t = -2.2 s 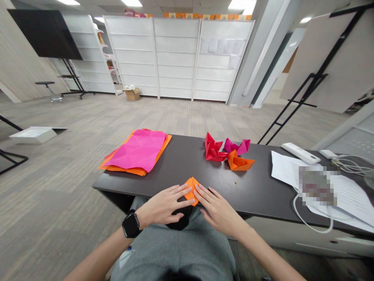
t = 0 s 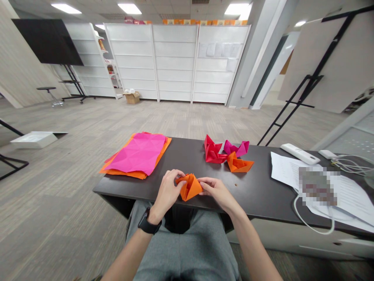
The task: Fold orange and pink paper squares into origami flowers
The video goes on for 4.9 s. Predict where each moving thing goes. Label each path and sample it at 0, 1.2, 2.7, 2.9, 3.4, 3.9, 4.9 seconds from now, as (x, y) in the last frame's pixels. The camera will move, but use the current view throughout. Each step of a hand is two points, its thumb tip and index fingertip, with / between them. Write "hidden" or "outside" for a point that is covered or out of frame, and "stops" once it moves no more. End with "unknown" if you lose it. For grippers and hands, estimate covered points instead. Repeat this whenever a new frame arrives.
right hand: (199, 183)/(194, 181) (205, 178)/(201, 176) (211, 184)/(210, 177) (211, 184)/(210, 178) (214, 188)/(208, 177) (198, 189)/(193, 193) (208, 188)/(207, 178)

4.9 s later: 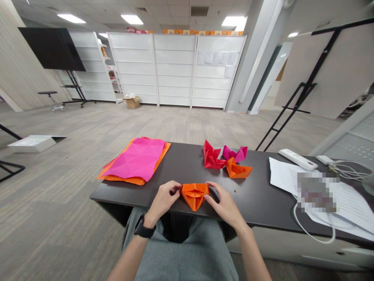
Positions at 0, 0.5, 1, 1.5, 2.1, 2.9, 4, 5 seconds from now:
orange origami piece (newly folded): (195, 195) (195, 192) (195, 188) (210, 177) (218, 174) stops
left hand: (178, 191)/(183, 190) (180, 187)/(183, 185) (180, 189)/(184, 185) (179, 189)/(183, 181) (179, 189)/(183, 182) (177, 188)/(181, 184) (145, 185)/(145, 171) (134, 173)/(142, 165)
right hand: (206, 194)/(205, 184) (206, 187)/(204, 186) (204, 188)/(203, 184) (220, 174)/(220, 173) (229, 174)/(233, 170) (188, 212)/(184, 197) (216, 205)/(211, 198) (236, 180)/(242, 172)

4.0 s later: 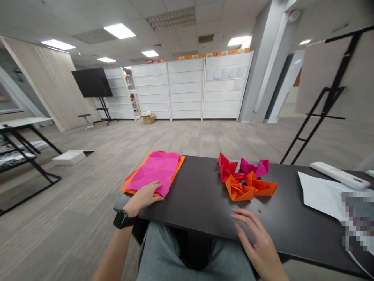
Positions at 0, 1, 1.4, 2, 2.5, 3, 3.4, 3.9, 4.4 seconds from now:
orange origami piece (newly folded): (239, 190) (239, 190) (238, 189) (250, 191) (261, 187) (265, 188) (265, 188) (265, 188) (271, 188)
pink paper sheet: (156, 172) (154, 172) (162, 183) (160, 184) (193, 202) (203, 208) (205, 208) (206, 210) (208, 212)
orange paper sheet: (140, 170) (140, 170) (148, 171) (152, 172) (166, 179) (166, 182) (169, 182) (157, 173) (155, 175)
left hand: (162, 199)/(162, 185) (153, 186)/(159, 178) (162, 204)/(170, 196) (159, 206)/(170, 195) (199, 239)/(216, 222) (162, 188)/(159, 179) (163, 180)/(154, 169) (148, 165)/(143, 160) (199, 215)/(206, 204)
right hand: (238, 226)/(233, 218) (260, 198)/(266, 188) (251, 190)/(250, 187) (264, 187)/(263, 186) (279, 184)/(284, 181) (220, 225)/(212, 214) (222, 232)/(215, 216) (224, 233)/(217, 218) (235, 177)/(229, 169)

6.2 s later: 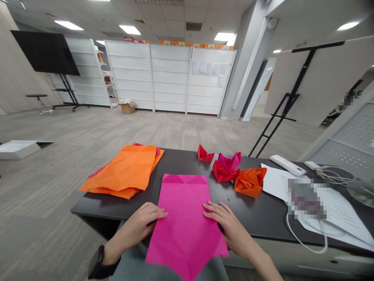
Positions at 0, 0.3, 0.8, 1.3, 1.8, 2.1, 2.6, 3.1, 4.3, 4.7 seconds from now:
pink paper sheet: (186, 216) (189, 190) (187, 192) (186, 194) (188, 197) (186, 200) (186, 206) (188, 207) (188, 201) (190, 199)
left hand: (159, 220)/(169, 217) (167, 195)/(165, 193) (161, 202)/(168, 194) (168, 199)/(167, 182) (169, 188)/(167, 186) (167, 188)/(165, 189) (165, 187)/(163, 188) (165, 186)/(165, 186) (167, 184)/(169, 184) (174, 203)/(181, 187)
right hand: (212, 227)/(202, 217) (208, 198)/(207, 194) (208, 198)/(206, 188) (205, 201)/(205, 188) (208, 194)/(211, 181) (207, 190)/(204, 189) (207, 191)/(204, 190) (208, 191)/(205, 190) (182, 221)/(183, 201) (182, 218)/(183, 199)

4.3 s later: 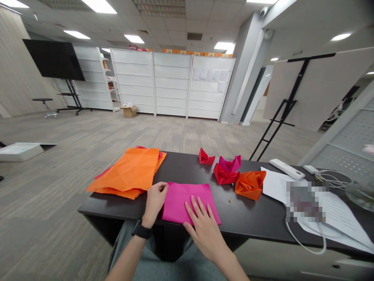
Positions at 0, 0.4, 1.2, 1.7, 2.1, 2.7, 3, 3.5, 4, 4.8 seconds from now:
pink paper sheet: (189, 202) (191, 200) (190, 200) (192, 196) (193, 215) (192, 205) (190, 201) stops
left hand: (170, 185)/(171, 186) (176, 203)/(183, 188) (176, 239)/(187, 212) (187, 235)/(193, 211) (178, 228)/(185, 225) (175, 206)/(175, 209) (172, 205)/(174, 207) (174, 206)/(177, 201) (179, 221)/(187, 209) (179, 225)/(190, 211)
right hand: (184, 221)/(185, 202) (184, 219)/(185, 200) (205, 241)/(198, 217) (207, 244)/(200, 217) (220, 261)/(206, 220) (207, 210)/(204, 214) (206, 205)/(203, 195) (204, 206)/(202, 200) (204, 206)/(201, 200) (200, 230)/(194, 211)

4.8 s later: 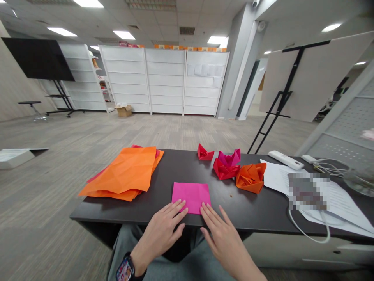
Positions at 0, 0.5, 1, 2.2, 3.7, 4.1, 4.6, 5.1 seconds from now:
left hand: (180, 224)/(191, 210) (168, 231)/(179, 217) (173, 217)/(170, 201) (186, 222)/(193, 216) (183, 220)/(189, 213) (197, 240)/(200, 215) (189, 234)/(194, 211) (177, 228)/(187, 216)
right hand: (202, 228)/(196, 209) (211, 219)/(203, 207) (193, 229)/(187, 214) (207, 237)/(194, 219) (203, 206)/(199, 207) (203, 206)/(197, 199) (218, 226)/(213, 207) (199, 242)/(197, 211)

